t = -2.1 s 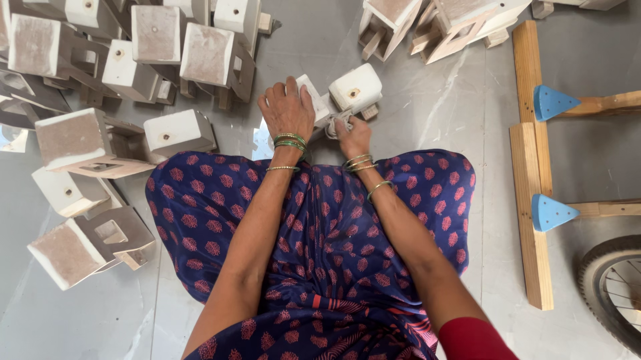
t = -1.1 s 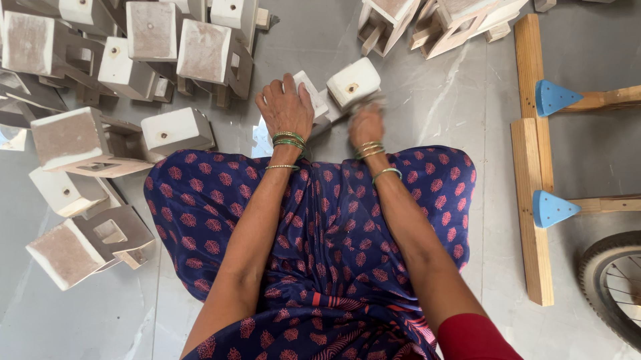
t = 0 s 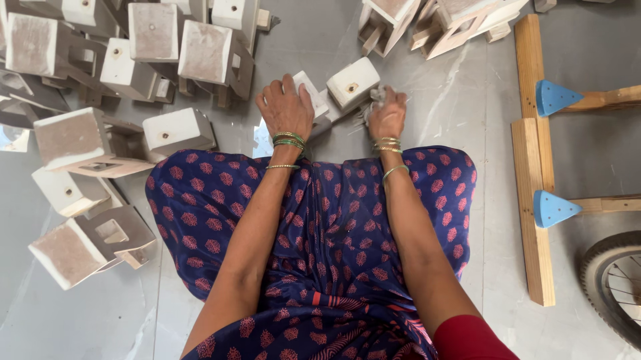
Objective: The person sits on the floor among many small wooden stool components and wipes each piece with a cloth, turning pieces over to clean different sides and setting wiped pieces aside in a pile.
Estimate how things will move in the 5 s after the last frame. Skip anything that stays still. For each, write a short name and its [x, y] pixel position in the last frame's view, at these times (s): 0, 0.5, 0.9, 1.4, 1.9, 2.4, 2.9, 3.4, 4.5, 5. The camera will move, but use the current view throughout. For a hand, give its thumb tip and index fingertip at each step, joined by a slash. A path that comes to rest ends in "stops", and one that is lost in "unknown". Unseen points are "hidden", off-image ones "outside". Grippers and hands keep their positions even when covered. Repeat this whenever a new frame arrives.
white wooden toy vehicle body: [327, 97] [327, 94] [329, 100] [333, 110] [333, 111] [335, 116] [324, 110] [318, 99] [314, 103] [314, 103]
grey-white wiping cloth: [372, 103] [344, 131] [357, 114] [344, 99] [344, 107] [362, 99] [352, 123] [351, 139] [338, 132] [335, 119]
left hand: [304, 85]/[290, 76] [304, 83]/[288, 72] [309, 88]/[294, 75] [317, 92]/[306, 82] [317, 92]/[307, 85] [330, 98]/[311, 75] [329, 66]/[312, 44] [330, 49]/[322, 27] [329, 56]/[325, 34] [328, 57]/[324, 35]
right hand: [374, 101]/[386, 80] [347, 111]/[352, 95] [362, 107]/[371, 97] [335, 124]/[333, 98] [342, 127]/[334, 116] [368, 100]/[368, 86] [351, 123]/[351, 115] [341, 126]/[343, 128] [332, 135]/[341, 138] [332, 119]/[333, 119]

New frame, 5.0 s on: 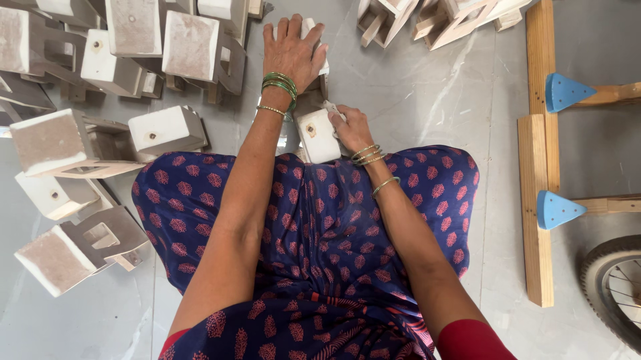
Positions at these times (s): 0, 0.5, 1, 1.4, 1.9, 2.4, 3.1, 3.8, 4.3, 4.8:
white wooden toy vehicle body: [311, 96] [309, 97] [305, 91] [312, 95] [312, 89] [311, 85] [308, 86] [317, 85] [319, 84] [323, 86]
grey-white wiping cloth: [334, 112] [336, 116] [334, 114] [338, 131] [340, 125] [341, 121] [340, 135] [346, 89] [343, 98] [360, 75]
left hand: [325, 47]/[321, 23] [325, 48]/[322, 23] [328, 141]/[291, 98] [335, 171]/[311, 111] [335, 164]/[311, 104] [336, 161]/[311, 100] [344, 151]/[305, 100] [312, 147]/[307, 105] [313, 148]/[308, 105] [316, 148]/[313, 104]
right hand: [330, 112]/[331, 112] [332, 116]/[333, 113] [327, 111]/[328, 100] [337, 128]/[336, 123] [335, 117]/[334, 106] [340, 114]/[340, 103] [338, 134]/[340, 128] [340, 95]/[350, 71] [343, 96]/[353, 78] [349, 74]/[354, 49]

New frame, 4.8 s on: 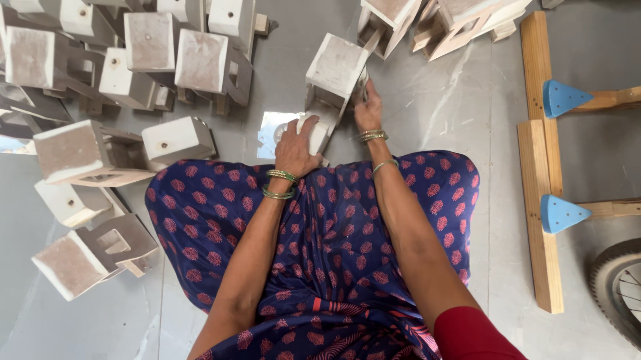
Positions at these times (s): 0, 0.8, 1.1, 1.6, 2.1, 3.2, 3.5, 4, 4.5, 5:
grey-white wiping cloth: [362, 86] [355, 105] [371, 74] [359, 99] [355, 102] [365, 108] [350, 118] [349, 121] [354, 109] [378, 107]
left hand: [320, 157]/[316, 115] [318, 159]/[316, 116] [318, 160]/[317, 117] [318, 158]/[317, 117] [319, 159]/[317, 116] [319, 157]/[316, 115] [321, 157]/[317, 114] [321, 156]/[316, 114] [320, 158]/[316, 116] [298, 140]/[307, 90]
right hand: [351, 85]/[355, 61] [358, 98]/[356, 81] [368, 85]/[375, 58] [353, 108]/[364, 83] [362, 104]/[361, 86] [368, 103]/[377, 91] [343, 116]/[349, 107] [345, 114]/[349, 101] [351, 101]/[361, 85] [378, 105]/[396, 86]

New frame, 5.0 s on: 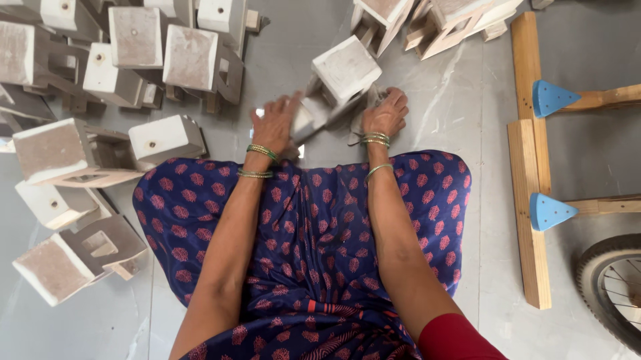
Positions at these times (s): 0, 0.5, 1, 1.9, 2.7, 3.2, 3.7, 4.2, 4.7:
white wooden toy vehicle body: [327, 95] [325, 97] [330, 105] [331, 106] [332, 110] stops
grey-white wiping cloth: [371, 106] [390, 104] [360, 77] [362, 81] [373, 104] [384, 104] [377, 80] [392, 130] [371, 141]
left hand: [291, 138]/[299, 88] [282, 128]/[285, 84] [291, 127]/[294, 91] [296, 128]/[298, 91] [305, 134]/[294, 97] [308, 133]/[294, 100] stops
right hand: [371, 103]/[389, 84] [392, 102]/[407, 79] [346, 98]/[344, 73] [343, 97]/[341, 72] [379, 109]/[376, 91] [388, 96]/[385, 84] [384, 72]/[380, 60] [395, 109]/[392, 102] [379, 116]/[374, 108]

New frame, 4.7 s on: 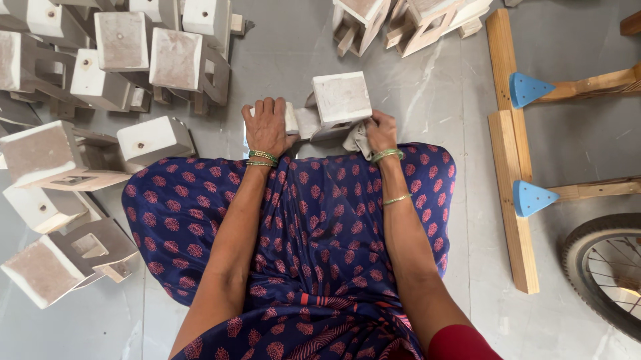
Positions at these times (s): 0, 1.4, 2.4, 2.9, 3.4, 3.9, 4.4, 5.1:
grey-white wiping cloth: [360, 139] [373, 110] [375, 127] [373, 140] [374, 130] [375, 120] [377, 109] [374, 106]
right hand: [366, 115]/[361, 107] [365, 92]/[359, 78] [358, 91]/[352, 83] [354, 92]/[355, 90] [356, 94]/[359, 94] [361, 94]/[364, 88] [367, 92]/[364, 84] [365, 90]/[361, 79]

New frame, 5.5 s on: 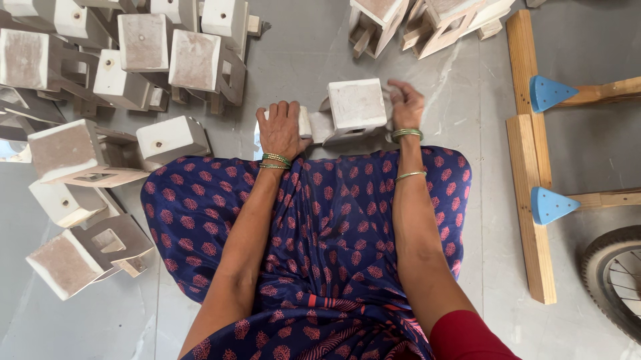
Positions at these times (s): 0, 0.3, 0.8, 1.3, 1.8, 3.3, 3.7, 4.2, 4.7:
grey-white wiping cloth: [392, 104] [378, 131] [370, 131] [386, 103] [388, 116] [383, 123] [389, 66] [349, 84] [331, 79]
right hand: [384, 87]/[383, 74] [376, 104]/[376, 98] [373, 103]/[372, 102] [389, 101]/[391, 88] [398, 99]/[403, 89] [388, 101]/[380, 107] [370, 93]/[377, 75] [353, 114]/[342, 96] [336, 109]/[324, 93]

